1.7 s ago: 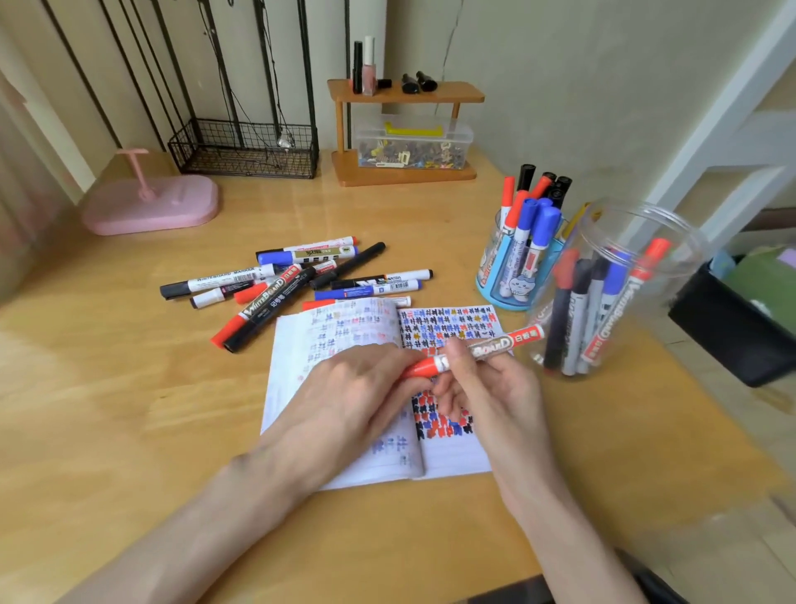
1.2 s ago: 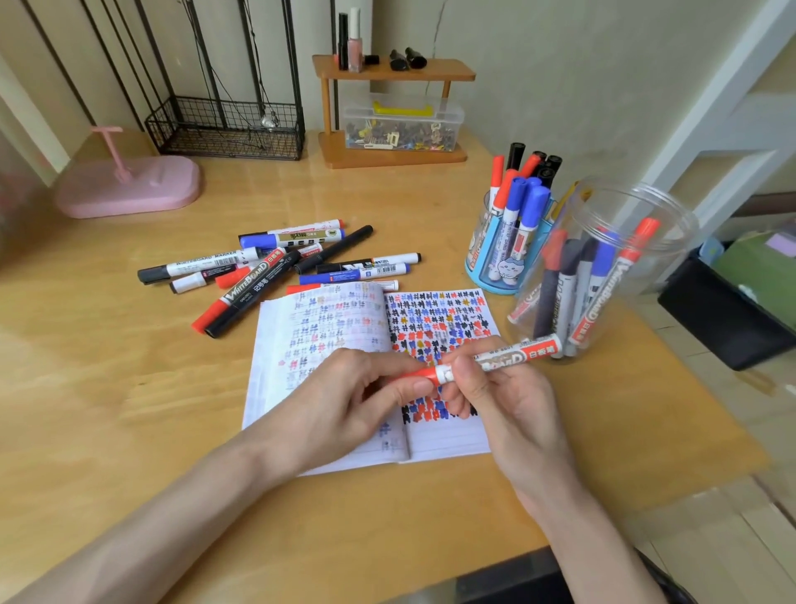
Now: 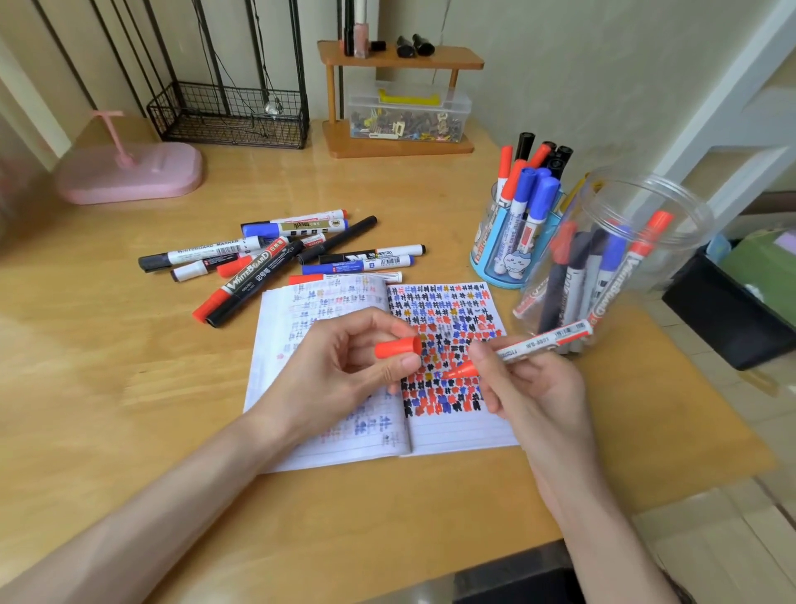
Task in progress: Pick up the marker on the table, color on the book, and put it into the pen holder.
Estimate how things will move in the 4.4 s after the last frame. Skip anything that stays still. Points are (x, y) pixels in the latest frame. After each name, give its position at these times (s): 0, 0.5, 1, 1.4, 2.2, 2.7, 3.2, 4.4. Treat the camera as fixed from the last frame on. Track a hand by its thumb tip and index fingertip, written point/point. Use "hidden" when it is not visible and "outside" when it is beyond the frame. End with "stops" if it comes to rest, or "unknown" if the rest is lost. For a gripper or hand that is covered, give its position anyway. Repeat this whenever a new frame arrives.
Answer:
red-capped whiteboard marker: (520, 350) (560, 364) (560, 367) (557, 368) (559, 369) (560, 368) (584, 363) (499, 364)
left hand: (413, 365)/(413, 345) (417, 366)/(419, 345) (404, 362)/(410, 349) (405, 360)/(413, 349) (406, 366)/(413, 350) (406, 363)/(414, 350) (403, 352)/(412, 347) (411, 377)/(413, 357)
right hand: (481, 344)/(482, 366) (514, 366)/(517, 372) (515, 372)/(517, 376) (510, 373)/(512, 381) (510, 376)/(515, 383) (511, 375)/(515, 384) (534, 360)/(528, 364) (484, 357)/(478, 356)

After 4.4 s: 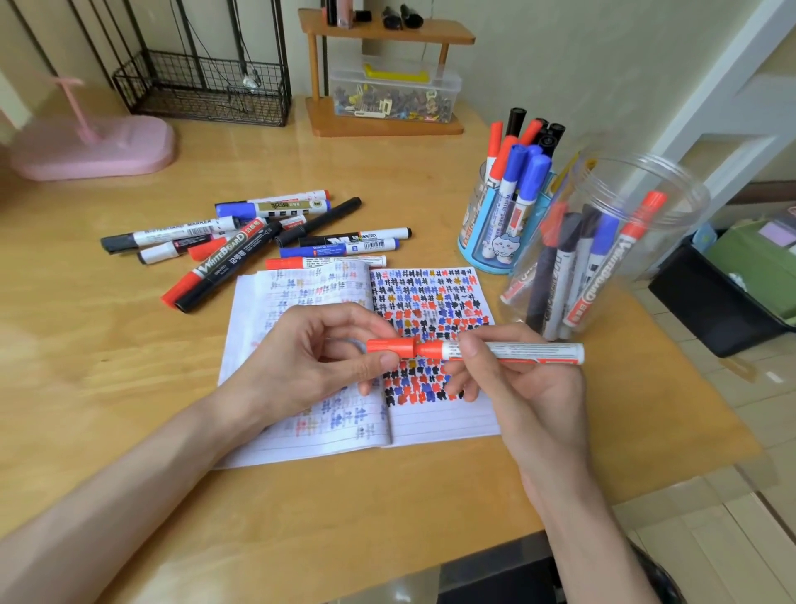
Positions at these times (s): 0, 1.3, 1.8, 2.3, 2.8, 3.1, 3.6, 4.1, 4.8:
red-capped whiteboard marker: (485, 351) (475, 288) (715, 126) (603, 256) (594, 274) (589, 285) stops
all-black marker: (229, 265) (229, 265) (229, 265) (229, 265) (234, 253) (238, 246) (349, 265) (442, 297) (554, 342)
left hand: (392, 364)/(395, 344) (456, 328)/(440, 296) (498, 230)/(500, 221) (482, 242)/(482, 228) (308, 253)/(313, 250) (231, 262)/(213, 251) (342, 289)/(322, 290) (384, 320)/(388, 330) (388, 322)/(390, 339)
right hand: (469, 343)/(463, 342) (476, 294)/(482, 273) (718, 111)/outside (665, 158)/(670, 170) (563, 205)/(551, 217) (359, 265)/(352, 256) (336, 267)/(332, 282) (413, 282)/(407, 338) (499, 345)/(497, 354)

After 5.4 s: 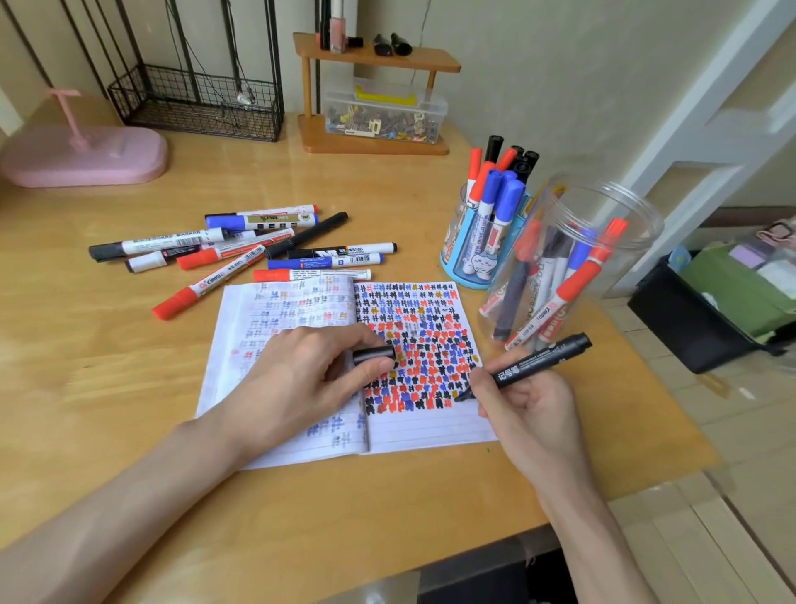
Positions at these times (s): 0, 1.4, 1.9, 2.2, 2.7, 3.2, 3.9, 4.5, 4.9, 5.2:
all-black marker: (525, 366) (527, 366) (540, 361) (536, 357) (467, 351) (457, 353) (452, 334) (712, 110) (611, 193) (526, 281)
left hand: (390, 358)/(385, 352) (389, 363)/(385, 352) (379, 342)/(391, 337) (390, 366)/(396, 337) (390, 363)/(400, 343) (378, 350)/(390, 343) (424, 372)/(421, 362) (569, 294)/(556, 265) (550, 274)/(540, 253) (488, 280)/(480, 261)
right hand: (472, 377)/(475, 380) (472, 374)/(476, 377) (488, 364)/(493, 360) (506, 350)/(489, 346) (450, 353)/(446, 348) (430, 359)/(434, 348) (455, 342)/(452, 311) (699, 115)/(719, 108) (621, 167)/(645, 161) (590, 186)/(589, 203)

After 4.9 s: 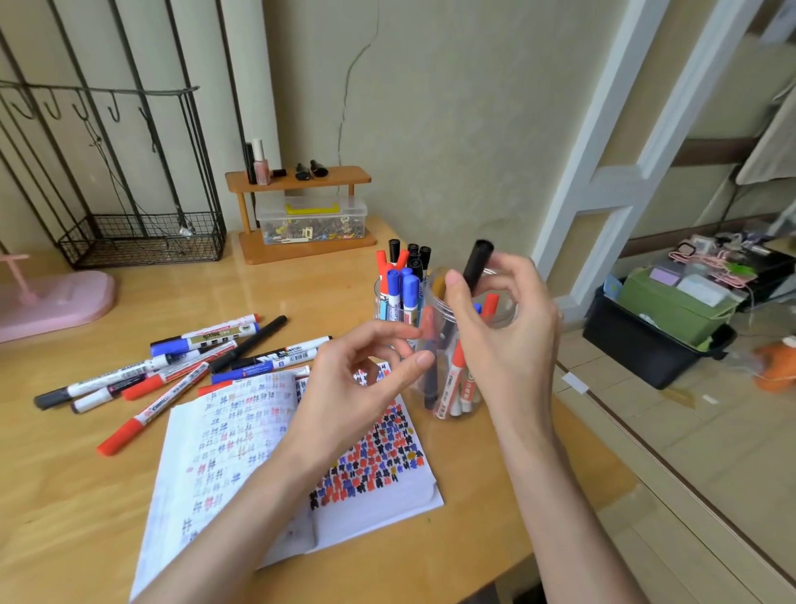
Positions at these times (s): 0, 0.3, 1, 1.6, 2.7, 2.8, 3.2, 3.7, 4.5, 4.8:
all-black marker: (466, 284) (432, 358) stops
red-capped whiteboard marker: (149, 413) (149, 413) (174, 385) (181, 363) (442, 399) (431, 408) (444, 428) (452, 429) stops
left hand: (428, 358)/(421, 340) (385, 369)/(380, 353) (166, 401)/(166, 385) (189, 367)/(182, 360) (274, 414)/(289, 449) (300, 416)/(311, 444) (350, 463)/(351, 469) stops
right hand: (455, 273)/(474, 264) (447, 283)/(453, 293) (352, 338)/(350, 327) (274, 390)/(280, 372) (434, 384)/(415, 409) (419, 397)/(405, 417) (409, 433)/(419, 446) (418, 435)/(425, 445) (412, 446)/(426, 464) (415, 439)/(428, 458)

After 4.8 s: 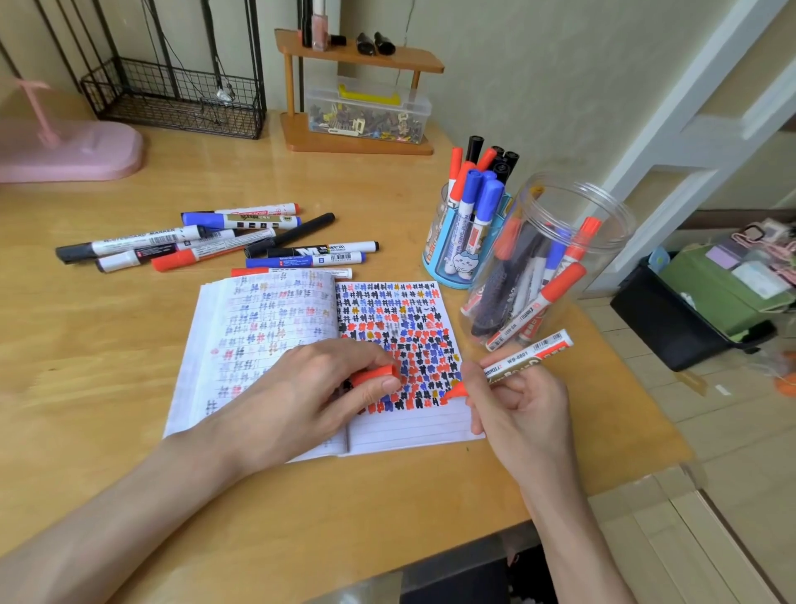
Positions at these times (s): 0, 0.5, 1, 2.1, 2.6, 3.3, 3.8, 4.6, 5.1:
red-capped whiteboard marker: (510, 365) (509, 366) (515, 368) (431, 334) (460, 268) (630, 151) (508, 292) stops
red-capped whiteboard marker: (292, 271) (292, 271) (292, 271) (292, 271) (292, 271) (292, 271) (292, 271) (296, 266) (354, 259)
left hand: (398, 378)/(397, 379) (378, 351)/(405, 341) (386, 372)/(392, 356) (375, 340)/(380, 331) (423, 313)/(419, 260) (494, 293)/(483, 268) (414, 297)/(410, 285) (248, 275)/(253, 264) (299, 268)/(302, 256)
right hand: (467, 366)/(479, 389) (465, 373)/(478, 391) (490, 355)/(471, 359) (448, 332)/(475, 296) (470, 278)/(479, 249) (631, 149)/(662, 136) (585, 181)/(623, 147) (390, 267)/(380, 254) (344, 276)/(343, 272)

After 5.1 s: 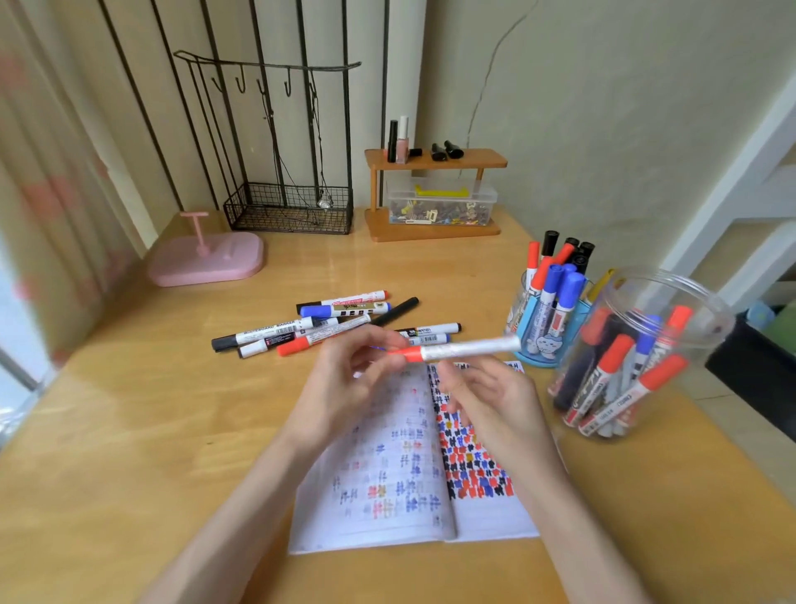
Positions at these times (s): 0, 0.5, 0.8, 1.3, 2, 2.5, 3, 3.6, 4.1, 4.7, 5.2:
red-capped whiteboard marker: (453, 351) (546, 447) (661, 459) (643, 461) (635, 467) (642, 467) (638, 469) (631, 461) (578, 455) (568, 442) (544, 433)
left hand: (402, 357)/(405, 347) (477, 441)/(480, 462) (472, 427)/(473, 448) (511, 460)/(511, 450) (514, 464)/(509, 450) (512, 465)/(508, 448) (514, 461)/(512, 444) (517, 476)/(496, 451) (514, 467)/(515, 445) (510, 446)/(500, 430) (511, 431)/(492, 427)
right hand: (445, 367)/(441, 360) (512, 436)/(504, 444) (623, 443)/(605, 446) (581, 458)/(585, 460) (570, 471)/(579, 471) (576, 467)/(584, 469) (572, 472)/(581, 473) (566, 455)/(564, 450) (554, 441)/(525, 437) (569, 439)/(570, 403) (513, 436)/(516, 406)

